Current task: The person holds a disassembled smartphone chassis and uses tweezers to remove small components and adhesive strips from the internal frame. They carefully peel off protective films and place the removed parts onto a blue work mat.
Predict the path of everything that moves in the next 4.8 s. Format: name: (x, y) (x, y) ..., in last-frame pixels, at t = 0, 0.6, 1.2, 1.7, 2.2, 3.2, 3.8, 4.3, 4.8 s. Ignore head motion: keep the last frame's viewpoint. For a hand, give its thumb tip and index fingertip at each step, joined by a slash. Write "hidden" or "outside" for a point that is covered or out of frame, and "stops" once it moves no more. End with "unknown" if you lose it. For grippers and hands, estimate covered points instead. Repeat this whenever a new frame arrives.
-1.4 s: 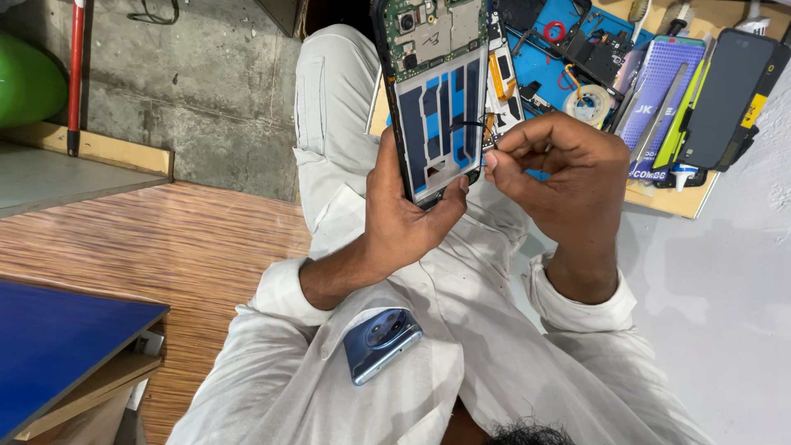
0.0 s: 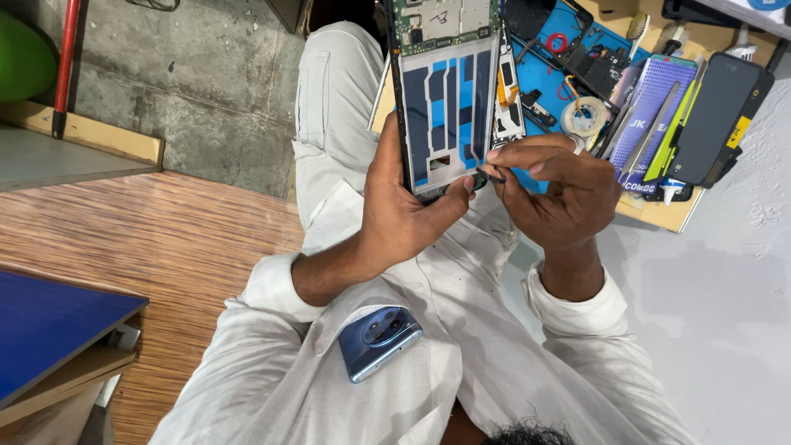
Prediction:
disassembled smartphone chassis: (446, 84) (436, 77) (428, 92) (426, 94) (427, 96) (444, 101) (485, 95) (511, 100) (500, 84)
thin black adhesive strip: (484, 169) (451, 113) (449, 129) (452, 138) (473, 157) (491, 134) hidden hidden hidden
left hand: (468, 179)/(443, 124) (460, 168)/(434, 105) (466, 176)/(432, 125) (469, 181)/(436, 132) (472, 183)/(440, 137) (472, 183)/(449, 135) (476, 180)/(458, 138) (479, 184)/(470, 131) (475, 184)/(469, 126)
right hand: (499, 156)/(544, 158) (486, 158)/(537, 127) (481, 183)/(518, 138) (480, 179)/(516, 142) (488, 177)/(501, 167) (495, 177)/(503, 167) (492, 165)/(507, 151) (500, 161)/(505, 155) (515, 159)/(511, 156)

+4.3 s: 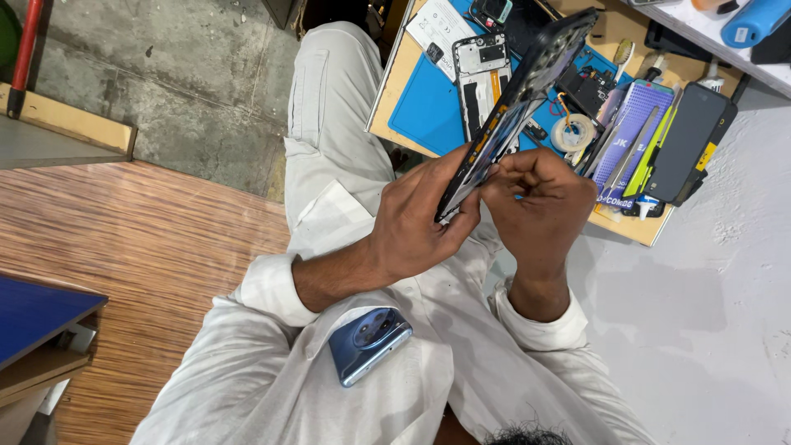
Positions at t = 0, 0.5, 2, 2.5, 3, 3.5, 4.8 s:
disassembled smartphone chassis: (513, 114) (504, 97) (527, 135) (519, 150) (530, 156) (520, 165) (522, 157)
thin black adhesive strip: hidden hidden (510, 170) (494, 180) (488, 187) (483, 194) hidden
left hand: (476, 194)/(473, 141) (472, 193)/(471, 136) (445, 171)/(465, 152) (430, 171)/(448, 134) (450, 182)/(457, 134) (435, 193)/(440, 137) (439, 193)/(448, 141)
right hand: (494, 172)/(499, 167) (510, 171)/(506, 167) (471, 194)/(485, 197) (502, 205)/(538, 199) (467, 205)/(486, 192) (498, 208)/(528, 203) (470, 205)/(480, 200)

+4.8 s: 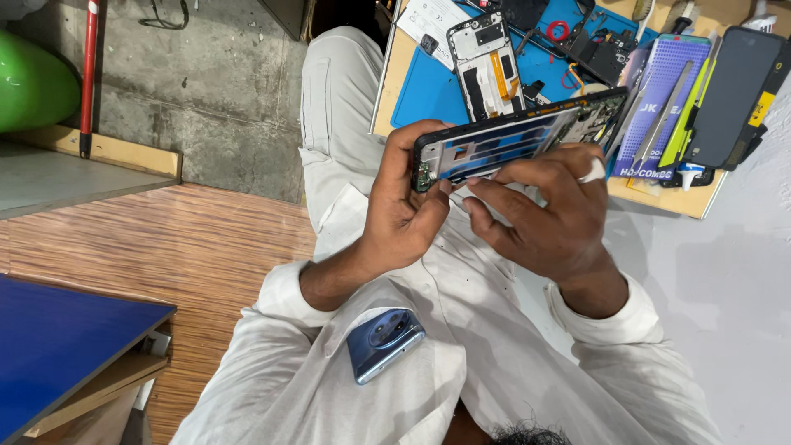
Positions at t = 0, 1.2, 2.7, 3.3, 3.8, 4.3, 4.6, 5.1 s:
disassembled smartphone chassis: (519, 138) (509, 133) (504, 133) (480, 122) (472, 117) (504, 135) (508, 140) (499, 148)
thin black adhesive strip: hidden hidden (471, 166) (533, 150) (571, 137) (447, 211) (450, 206) (481, 199)
left hand: (441, 185)/(440, 133) (447, 194)/(452, 140) (424, 177)/(399, 148) (410, 169)/(383, 142) (409, 165)/(379, 131) (426, 181)/(402, 151) (430, 185)/(408, 159) (420, 188)/(395, 158)
right hand: (473, 194)/(479, 188) (464, 183)/(475, 177) (510, 158)/(521, 165) (585, 139)/(588, 155) (583, 164)/(594, 166) (449, 208)/(465, 205) (452, 202)/(469, 199) (497, 182)/(515, 187)

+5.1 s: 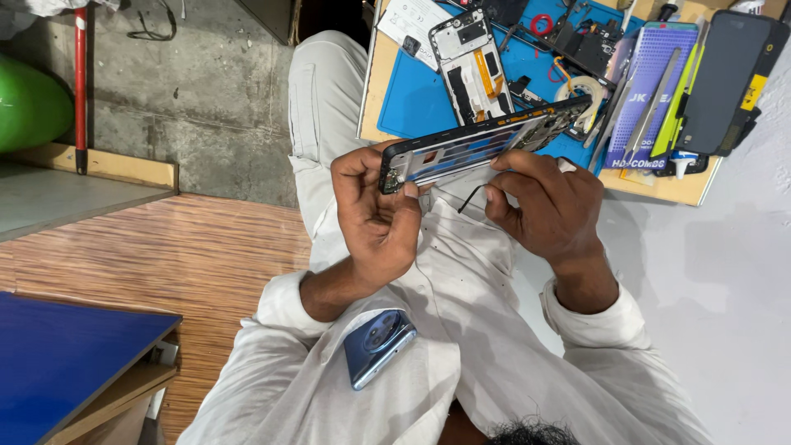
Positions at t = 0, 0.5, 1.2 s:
disassembled smartphone chassis: (484, 145) (479, 137) (452, 165)
thin black adhesive strip: (471, 197) (513, 194) (613, 183)
left hand: (409, 188)/(381, 160) (403, 178)/(377, 144) (400, 131)/(416, 104)
right hand: (485, 179)/(504, 183) (541, 189)/(552, 186) (682, 169)/(649, 184)

